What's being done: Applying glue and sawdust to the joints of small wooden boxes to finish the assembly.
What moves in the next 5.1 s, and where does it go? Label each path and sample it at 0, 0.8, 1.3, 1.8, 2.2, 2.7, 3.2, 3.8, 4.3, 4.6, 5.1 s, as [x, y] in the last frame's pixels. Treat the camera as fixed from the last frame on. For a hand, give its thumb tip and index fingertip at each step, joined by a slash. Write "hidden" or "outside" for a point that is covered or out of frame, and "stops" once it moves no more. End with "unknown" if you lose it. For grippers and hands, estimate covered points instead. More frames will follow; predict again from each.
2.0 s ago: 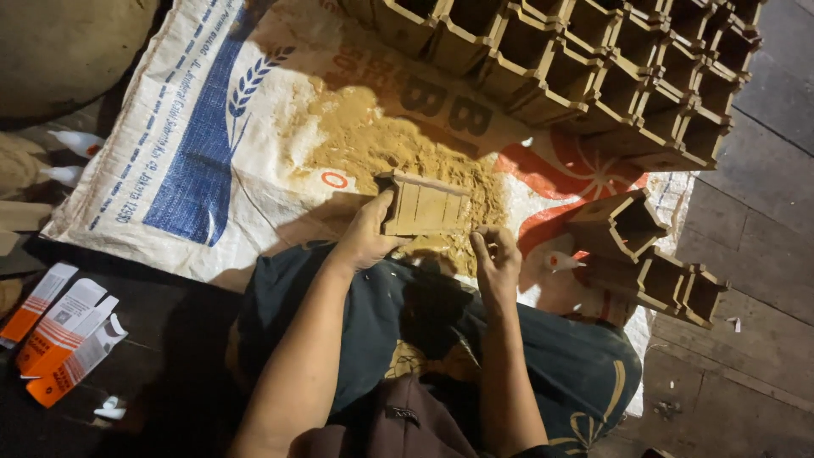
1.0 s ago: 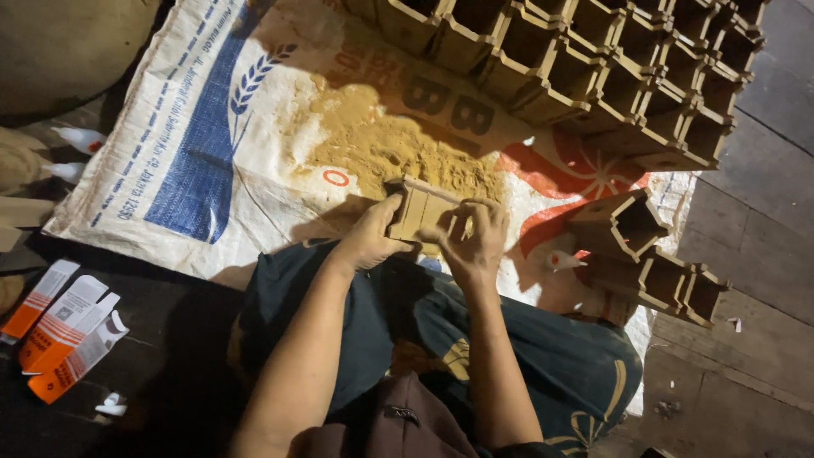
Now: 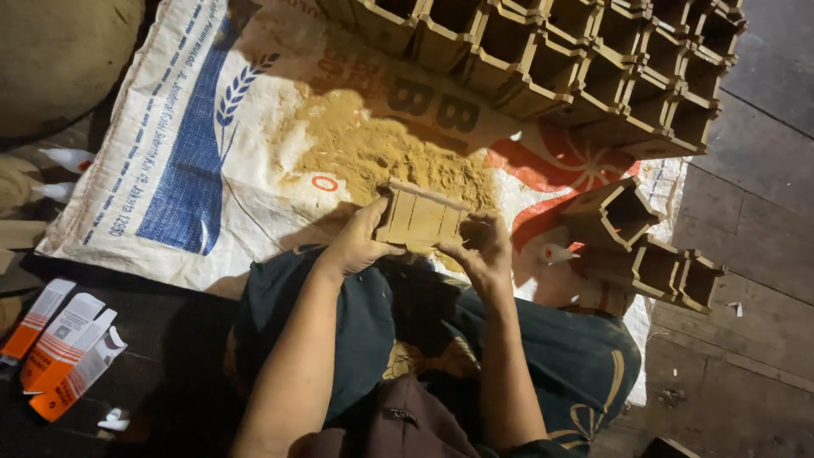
small wooden box: [422, 219] [400, 193] stops
small white glue bottle: [558, 254] [559, 260] [523, 247] [405, 247] [391, 248] stops
left hand: [404, 252]/[406, 206] [398, 228]/[384, 181] [400, 226]/[384, 177] [397, 222]/[376, 169] [383, 221]/[376, 172] [374, 223]/[371, 180] [381, 222]/[380, 176] [383, 223]/[381, 173] [384, 223]/[379, 171] [386, 223]/[380, 170] [379, 223]/[375, 176]
right hand: [440, 245]/[476, 214] [538, 258]/[576, 262] [519, 254]/[521, 242] [401, 253]/[411, 238] [395, 251]/[399, 237] stops

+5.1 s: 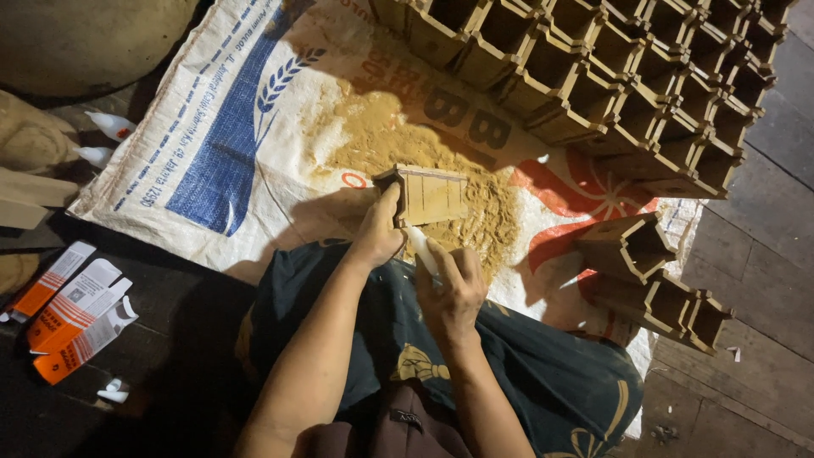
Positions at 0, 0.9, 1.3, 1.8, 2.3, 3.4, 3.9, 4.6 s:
small white glue bottle: [424, 252] [440, 251] [443, 251] [448, 251] [454, 250] [467, 249] [473, 248] [484, 250]
left hand: [406, 226]/[408, 180] [413, 222]/[420, 192] [420, 229]/[418, 186] stops
right hand: [424, 254]/[430, 244] [436, 253]/[444, 244] [441, 252]/[448, 244] [447, 252]/[455, 243] [452, 252]/[460, 244] [464, 250]/[472, 244] [468, 252]/[478, 245] [479, 251]/[490, 244]

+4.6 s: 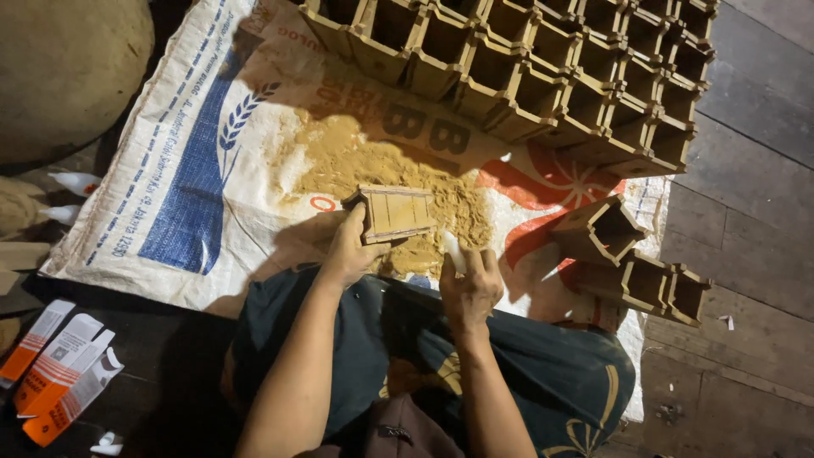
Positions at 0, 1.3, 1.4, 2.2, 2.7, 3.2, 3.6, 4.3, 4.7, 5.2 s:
small wooden box: [396, 212] [329, 205] [328, 201] [320, 203] [430, 240] [451, 243] [408, 241] [321, 186] [357, 191] [375, 207]
small white glue bottle: [454, 254] [533, 251] [544, 250] [529, 255] stops
left hand: [392, 248]/[374, 199] [345, 249]/[342, 207] [350, 254]/[340, 217] [317, 209]/[313, 211] [415, 272]/[423, 273] [410, 266]/[417, 267] [385, 252]/[380, 237] [323, 196]/[306, 187] [347, 201]/[347, 203] [360, 202]/[360, 219]
right hand: [450, 256]/[459, 248] [517, 252]/[534, 242] [535, 254]/[549, 246] [527, 259]/[536, 258] [508, 243]/[476, 232] [473, 266]/[480, 254] [440, 267]/[448, 253] [417, 241]/[427, 213] [427, 241]/[425, 238] [438, 240]/[443, 232]

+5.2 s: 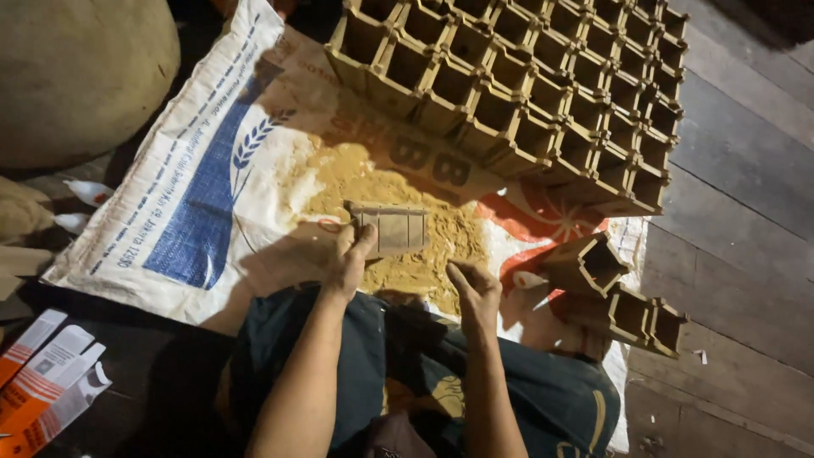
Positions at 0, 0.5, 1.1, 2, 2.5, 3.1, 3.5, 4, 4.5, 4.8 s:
small wooden box: [389, 230] [401, 235] [405, 237] [406, 237] [395, 232] stops
left hand: [376, 225]/[374, 242] [384, 235]/[380, 252] [388, 238]/[384, 254] [390, 240]/[389, 252] [381, 228]/[382, 235] [387, 219]/[379, 214] [389, 215]/[386, 215] [375, 210]/[376, 204] [375, 216]/[385, 215] [379, 207]/[391, 208]
right hand: [447, 265]/[451, 258] [426, 261]/[437, 251] [430, 259]/[440, 254] [420, 264]/[441, 256] [429, 293]/[432, 278] [417, 261]/[414, 252] [396, 269]/[408, 244] [435, 284]/[443, 271] [420, 259]/[423, 259] [399, 272]/[396, 251]

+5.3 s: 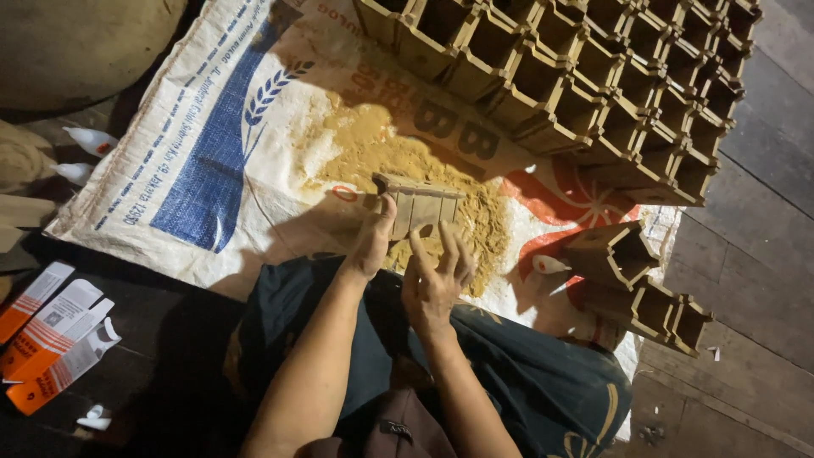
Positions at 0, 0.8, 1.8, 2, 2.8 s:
left hand: [408, 182]/[421, 180] [383, 187]/[385, 185] [384, 186]/[390, 178] [381, 188]/[391, 178] [381, 194]/[431, 217]
right hand: [417, 255]/[410, 233] [453, 249]/[457, 253] [453, 253]/[452, 243] [453, 266]/[460, 263] [393, 254]/[392, 234]

